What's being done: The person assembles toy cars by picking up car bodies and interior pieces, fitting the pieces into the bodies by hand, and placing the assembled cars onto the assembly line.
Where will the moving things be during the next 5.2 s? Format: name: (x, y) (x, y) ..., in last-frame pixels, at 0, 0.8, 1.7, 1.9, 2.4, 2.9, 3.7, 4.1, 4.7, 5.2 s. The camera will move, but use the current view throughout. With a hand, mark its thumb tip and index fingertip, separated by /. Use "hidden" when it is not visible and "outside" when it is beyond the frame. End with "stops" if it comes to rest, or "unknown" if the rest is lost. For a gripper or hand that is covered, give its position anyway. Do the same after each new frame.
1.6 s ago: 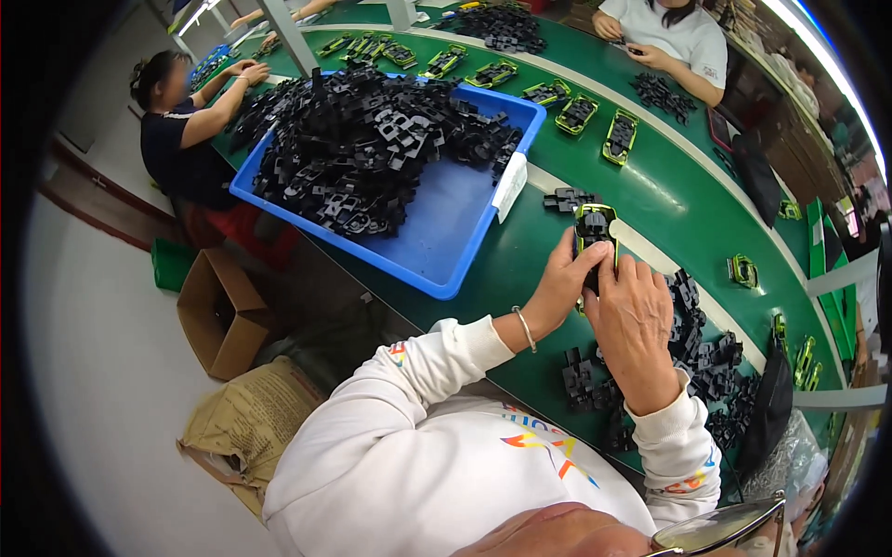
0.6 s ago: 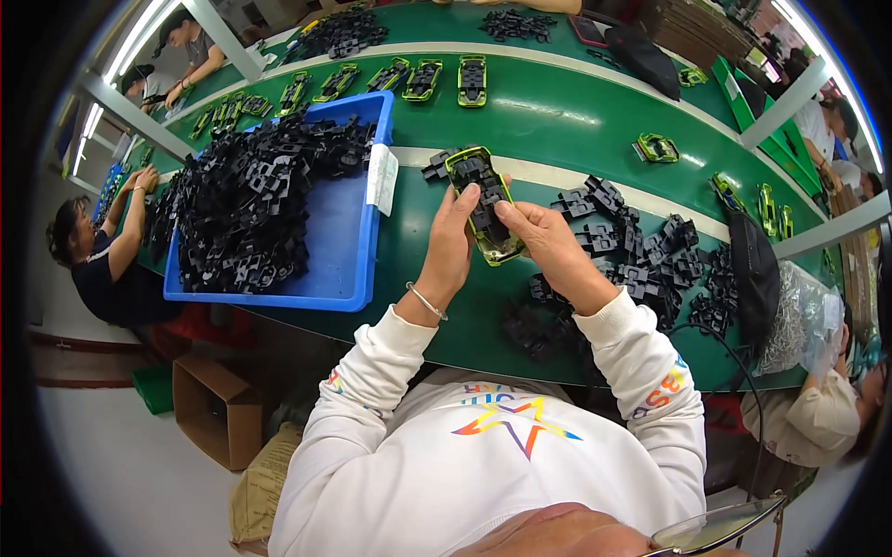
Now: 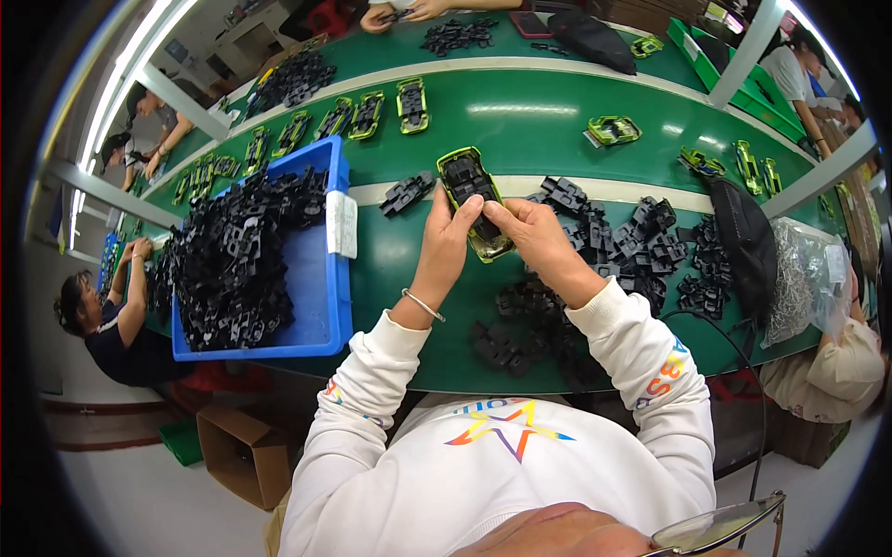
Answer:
lime green toy car body: (474, 203) (491, 108) (441, 111) stops
black plastic car interior: (471, 195) (491, 103) (440, 110) stops
lime green toy car body: (612, 131) (593, 129) (434, 226) (400, 258) (404, 261) (420, 254) (419, 246) (420, 253) (429, 248) (418, 255)
black plastic car interior: hidden hidden (449, 185) (455, 196) (480, 243) (479, 240) (424, 234) (430, 255) (432, 239) (420, 247)
left hand: (475, 198)/(472, 183) (492, 104)/(480, 104) (411, 210)/(434, 199) (374, 246)/(399, 228) (377, 248)/(402, 231) (390, 239)/(413, 224) (393, 230)/(424, 214) (386, 237)/(427, 219) (396, 238)/(439, 225) (387, 247)/(436, 231)
right hand: (486, 205)/(484, 226) (612, 137)/(599, 111) (467, 189)/(473, 161) (444, 218)/(456, 183) (481, 272)/(475, 220) (486, 267)/(490, 225) (445, 265)/(448, 213) (454, 287)/(452, 233) (449, 277)/(455, 220) (443, 285)/(444, 231)

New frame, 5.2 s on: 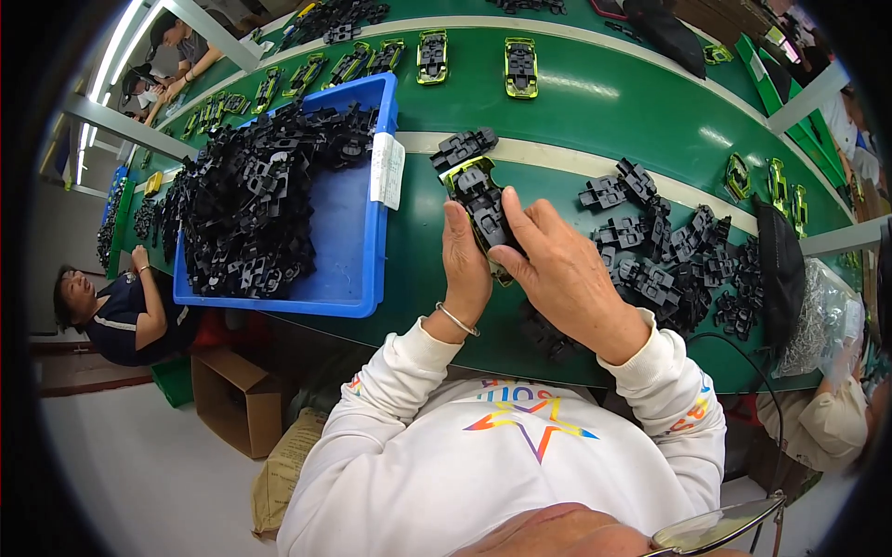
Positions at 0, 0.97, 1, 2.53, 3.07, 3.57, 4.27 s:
lime green toy car body: (482, 219) (480, 219) (481, 219) (533, 249) (543, 234) (566, 192) (415, 54)
black plastic car interior: (485, 210) (483, 209) (484, 209) (533, 242) (543, 228) (563, 184) (413, 49)
left hand: (442, 204)/(494, 195) (437, 211)/(492, 191) (436, 211)/(491, 190) (534, 231)/(537, 197) (537, 215)/(538, 181) (559, 174)/(564, 149) (412, 48)/(400, 58)
right hand: (502, 256)/(513, 198) (501, 264)/(517, 202) (501, 262)/(516, 200) (530, 194)/(517, 201) (543, 187)/(527, 198) (569, 197)/(556, 223) (669, 145)/(648, 138)

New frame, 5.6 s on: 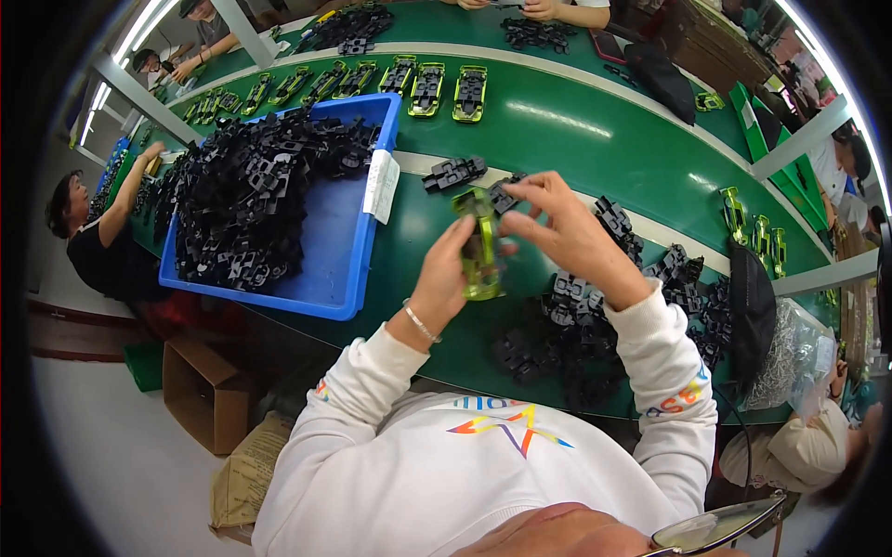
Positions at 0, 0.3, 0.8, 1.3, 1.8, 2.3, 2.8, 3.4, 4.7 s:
lime green toy car body: (478, 244) (437, 255) (443, 241) (446, 238) (433, 232) (444, 274) (464, 251) (473, 236) (482, 248)
black plastic car interior: (454, 173) (453, 175) (471, 181) (488, 225) (502, 263) (495, 245) (513, 218) (479, 226) (484, 233)
left hand: (466, 217)/(491, 213) (406, 237)/(439, 229) (413, 221)/(444, 211) (415, 216)/(449, 204) (400, 223)/(425, 199) (404, 243)/(437, 229) (433, 216)/(471, 209) (444, 209)/(488, 196) (478, 227)/(496, 202)
right hand: (510, 224)/(512, 181) (467, 182)/(461, 148) (487, 208)/(486, 163) (524, 286)/(491, 276) (507, 283)/(524, 237) (513, 268)/(515, 220) (516, 259)/(531, 208) (478, 265)/(501, 208) (502, 282)/(511, 227)

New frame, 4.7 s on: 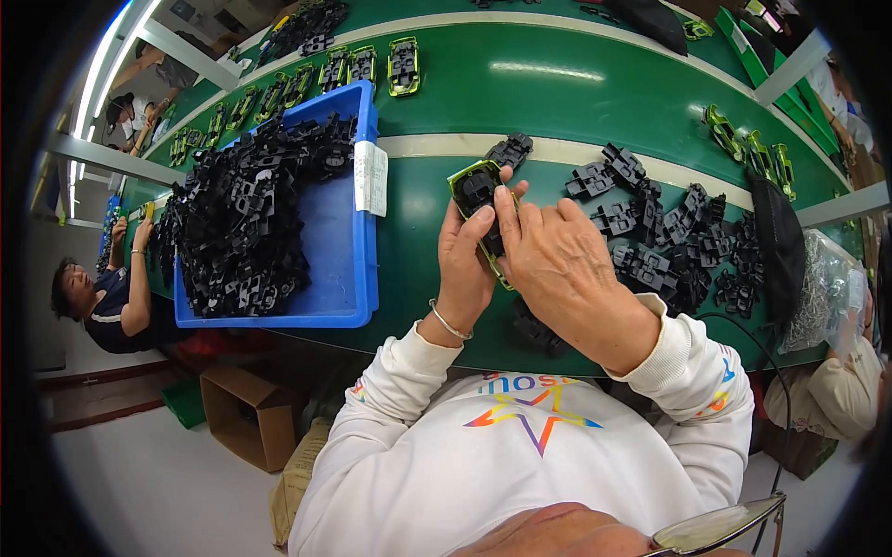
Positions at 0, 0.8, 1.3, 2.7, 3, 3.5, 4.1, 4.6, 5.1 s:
lime green toy car body: (486, 223) (516, 237) (523, 246) (512, 231) (528, 247) (532, 251) (536, 200) (527, 154) (417, 76)
black plastic car interior: (484, 207) (514, 228) (522, 239) (513, 226) (529, 240) (534, 244) (538, 193) (529, 147) (418, 71)
lime green toy car body: (722, 132) (722, 132) (722, 132) (722, 132) (722, 132) (722, 132) (722, 132) (722, 132) (713, 104)
left hand: (476, 202)/(491, 171) (515, 219)/(486, 168) (527, 230)/(494, 171) (502, 214)/(491, 163) (519, 230)/(496, 170) (526, 234)/(504, 160) (531, 187)/(536, 172) (523, 138)/(513, 126) (416, 65)/(405, 67)
right hand: (515, 255)/(512, 195) (509, 189)/(505, 185) (518, 195)/(513, 204) (531, 268)/(520, 190) (531, 179)/(528, 148) (533, 199)/(516, 177) (553, 147)/(549, 129) (559, 126)/(551, 115) (670, 126)/(665, 116)

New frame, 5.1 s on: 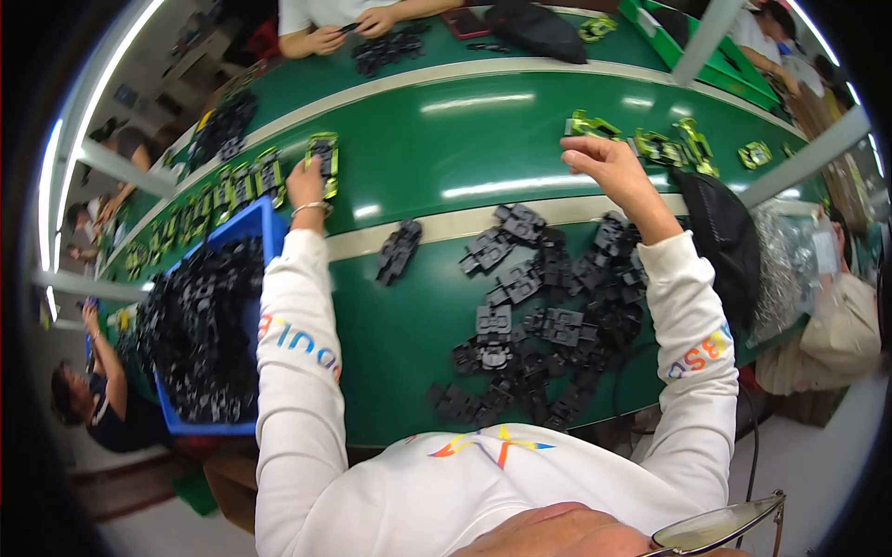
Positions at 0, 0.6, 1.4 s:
black plastic car interior: (322, 159) (306, 169) (306, 169)
lime green toy car body: (594, 130) (513, 156) (326, 348)
black plastic car interior: (399, 251) (404, 262) (412, 276)
left hand: (317, 155)/(310, 156) (448, 220)/(429, 179) (324, 323)/(352, 303)
right hand: (565, 159)/(562, 146) (502, 162)/(515, 133) (432, 272)/(400, 257)

